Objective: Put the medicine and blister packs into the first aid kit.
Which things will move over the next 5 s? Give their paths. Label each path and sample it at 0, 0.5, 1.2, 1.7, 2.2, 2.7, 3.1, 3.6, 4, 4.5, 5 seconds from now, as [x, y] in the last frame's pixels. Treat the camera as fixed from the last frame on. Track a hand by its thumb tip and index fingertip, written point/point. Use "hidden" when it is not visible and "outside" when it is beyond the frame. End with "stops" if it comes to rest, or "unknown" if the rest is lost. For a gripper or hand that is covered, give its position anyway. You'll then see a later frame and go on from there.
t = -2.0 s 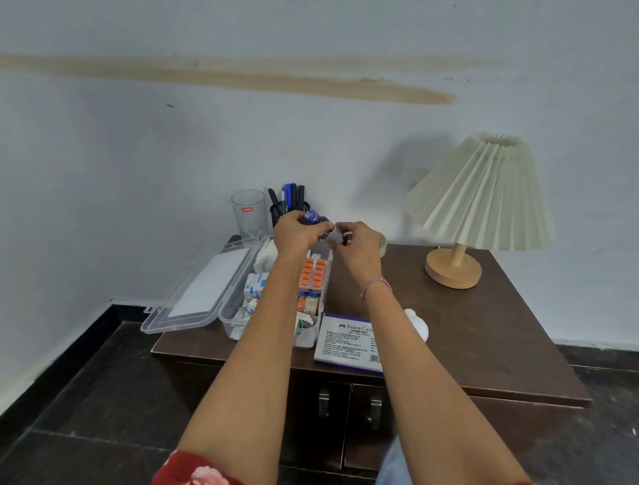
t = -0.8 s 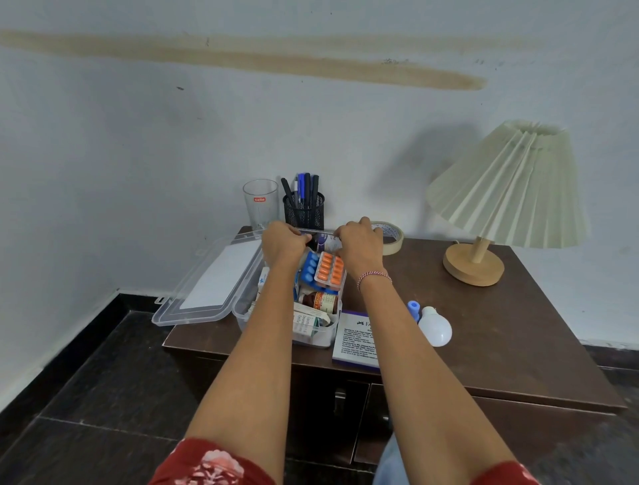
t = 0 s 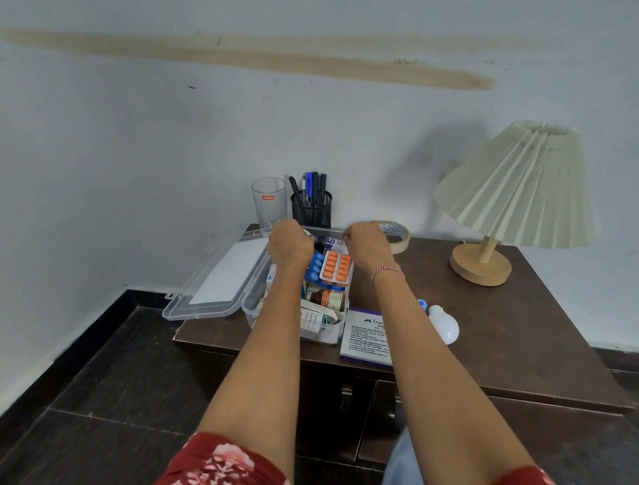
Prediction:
small dark medicine bottle with blue cap: [332, 244] [311, 255] stops
clear plastic first aid kit: [306, 287] [306, 287] [306, 287] [306, 287] [306, 287] [257, 300] [238, 298] [242, 308] [248, 301] [252, 296] [270, 282]
left hand: [312, 235]/[302, 238] [285, 225]/[282, 231] [208, 275]/[186, 269] [179, 296]/[151, 283] [160, 293]/[159, 290] [126, 221]/[128, 222] [133, 187]/[137, 187] [181, 200]/[185, 202] [204, 244]/[208, 245] [196, 268]/[204, 266] [219, 294]/[228, 290]
right hand: [350, 238]/[347, 233] [330, 226]/[330, 229] [230, 253]/[231, 225] [197, 272]/[184, 245] [199, 241]/[202, 241] [199, 179]/[184, 181] [232, 150]/[209, 155] [287, 174]/[270, 171] [312, 220]/[306, 217] [308, 267]/[301, 260] [319, 292]/[308, 281]

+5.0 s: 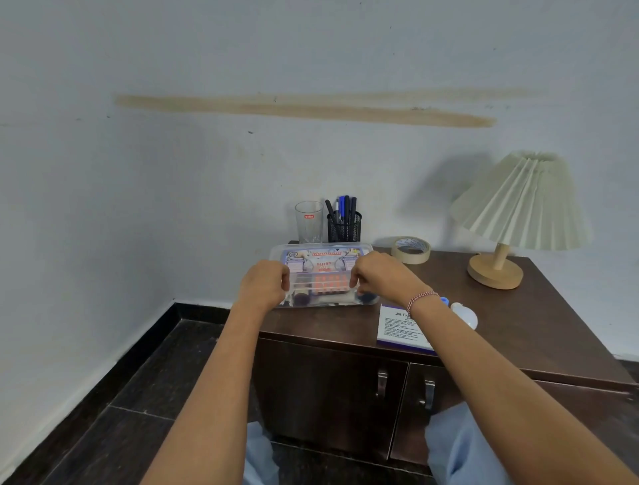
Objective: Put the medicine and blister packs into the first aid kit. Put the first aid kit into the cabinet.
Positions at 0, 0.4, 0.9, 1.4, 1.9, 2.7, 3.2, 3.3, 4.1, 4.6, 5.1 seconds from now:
dark brown cabinet door: [326, 393] [326, 393] [326, 393] [326, 393] [326, 393] [326, 393] [325, 387] [325, 390] [301, 422] [281, 476] outside
dark brown cabinet door: [529, 415] [529, 415] [529, 415] [529, 415] [529, 415] [529, 415] [520, 422] [517, 423] [515, 449] outside outside
left hand: [279, 289]/[285, 286] [287, 276]/[286, 265] [289, 289]/[288, 275] [290, 288]/[288, 272] [330, 262]/[323, 251] [374, 361]/[375, 349] [388, 391]/[380, 371] [387, 398]/[379, 376] [387, 434]/[358, 412] outside/[308, 482] outside/[228, 456]
right hand: [358, 287]/[348, 280] [362, 270]/[358, 261] [359, 287]/[354, 264] [364, 287]/[355, 270] [350, 272]/[350, 260] [421, 352]/[412, 346] [433, 389]/[441, 382] [433, 391]/[441, 383] [427, 406]/[446, 396] outside outside

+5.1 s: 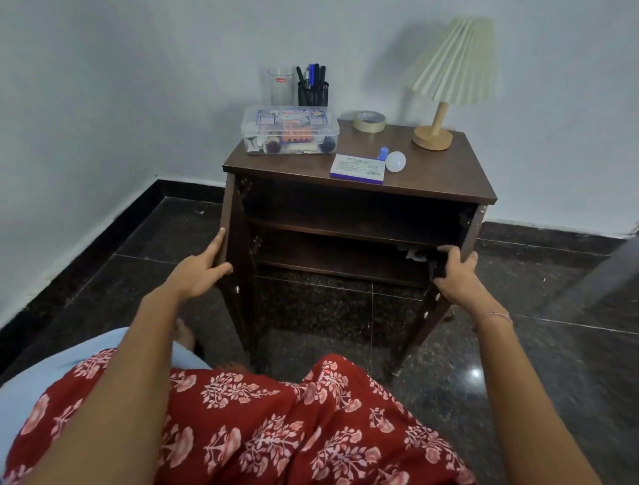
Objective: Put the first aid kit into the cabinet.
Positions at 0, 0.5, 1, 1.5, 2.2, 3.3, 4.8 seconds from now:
clear plastic first aid kit: [291, 130] [291, 130] [291, 130] [291, 130] [291, 130] [291, 130] [270, 161]
dark brown cabinet door: [236, 275] [231, 270] [225, 262] [233, 264] [216, 233] stops
dark brown cabinet door: [447, 295] [455, 301] [455, 299] [464, 314] [472, 275] stops
left hand: [230, 263]/[221, 224] [224, 257]/[212, 219] [204, 254]/[203, 215] [238, 248]/[224, 214] [271, 226]/[250, 194] [274, 138]/[244, 124] [197, 153]/[207, 172]
right hand: [445, 281]/[440, 249] [468, 288]/[474, 252] [460, 277]/[471, 247] [440, 277]/[470, 245] [390, 262]/[411, 226] [318, 140]/[328, 113] [321, 138]/[328, 156]

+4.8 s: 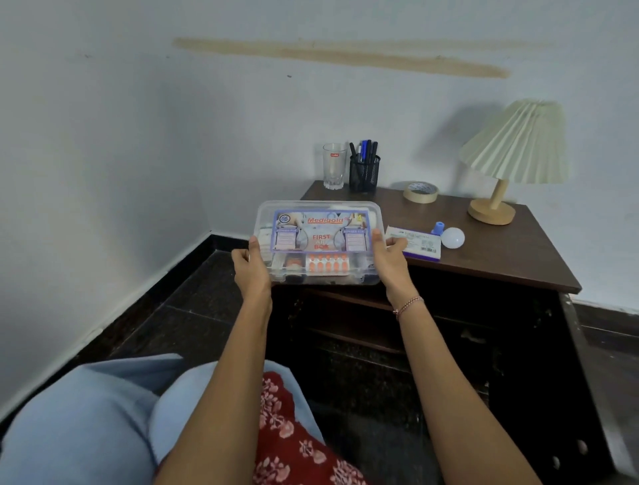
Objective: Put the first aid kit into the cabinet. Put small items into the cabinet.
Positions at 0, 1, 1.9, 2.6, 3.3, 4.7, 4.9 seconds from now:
clear plastic first aid kit: [318, 241] [372, 328] [434, 313] [436, 299] [463, 304] [468, 303] [468, 303]
left hand: [250, 238]/[257, 254] [319, 314]/[313, 317] [394, 311]/[384, 312] [411, 323]/[407, 298] [450, 335]/[441, 294] [391, 248]/[389, 234] [391, 254]/[391, 243]
right hand: [376, 226]/[381, 242] [436, 324]/[431, 338] [490, 323]/[483, 321] [434, 320]/[443, 301] [466, 321]/[483, 301] [437, 257]/[436, 254] [434, 255]/[434, 252]

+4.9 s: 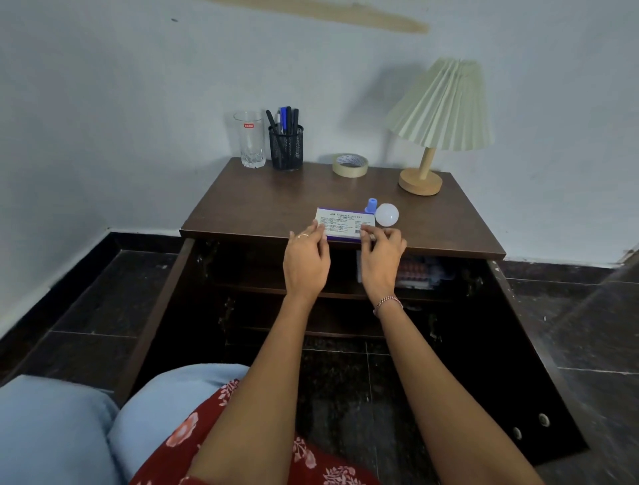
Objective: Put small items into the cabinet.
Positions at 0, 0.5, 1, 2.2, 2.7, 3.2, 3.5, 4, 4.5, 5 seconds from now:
flat white and purple box: [344, 224] [333, 234] [327, 269] [329, 276] [330, 270] [329, 266] stops
left hand: [321, 234]/[320, 221] [300, 247]/[293, 241] [297, 276]/[292, 270] [310, 283]/[310, 275] [331, 296]/[320, 274] [333, 295]/[319, 271] [330, 293]/[319, 270] [348, 250]/[341, 268] [366, 208]/[372, 202] [375, 215]/[374, 206]
right hand: [366, 230]/[365, 226] [356, 247]/[364, 243] [343, 284]/[356, 279] [341, 290]/[341, 277] [324, 308]/[336, 274] [322, 304]/[336, 267] [322, 307]/[337, 271] [350, 297]/[345, 281] [402, 226]/[404, 206] [402, 216]/[409, 202]

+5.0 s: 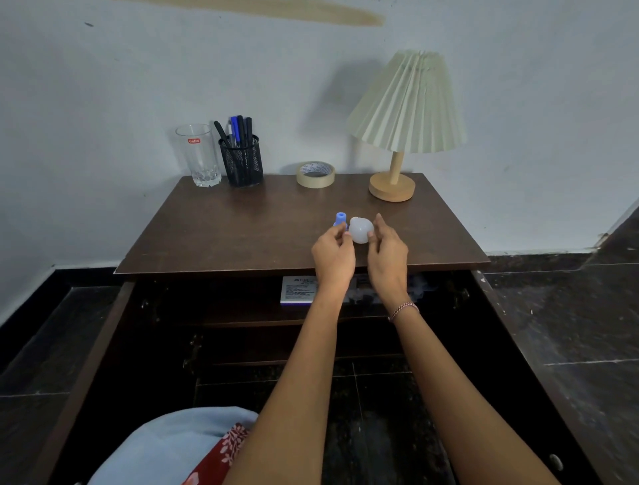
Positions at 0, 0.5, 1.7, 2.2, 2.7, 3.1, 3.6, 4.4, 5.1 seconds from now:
small white light bulb: [360, 230] [357, 231] [277, 311] [275, 297] [268, 287] stops
left hand: [343, 232]/[342, 221] [343, 237]/[341, 225] [266, 319]/[265, 308] [272, 310]/[266, 299] [269, 296]/[263, 284] [265, 296]/[261, 288] [251, 301]/[251, 292] [302, 257]/[309, 250] [342, 223]/[339, 217]
right hand: [374, 231]/[381, 214] [365, 234]/[370, 220] [281, 320]/[285, 301] [283, 310]/[285, 293] [279, 299]/[279, 280] [279, 301]/[282, 282] [276, 303]/[283, 286] [351, 245]/[344, 233] [348, 216]/[343, 208]

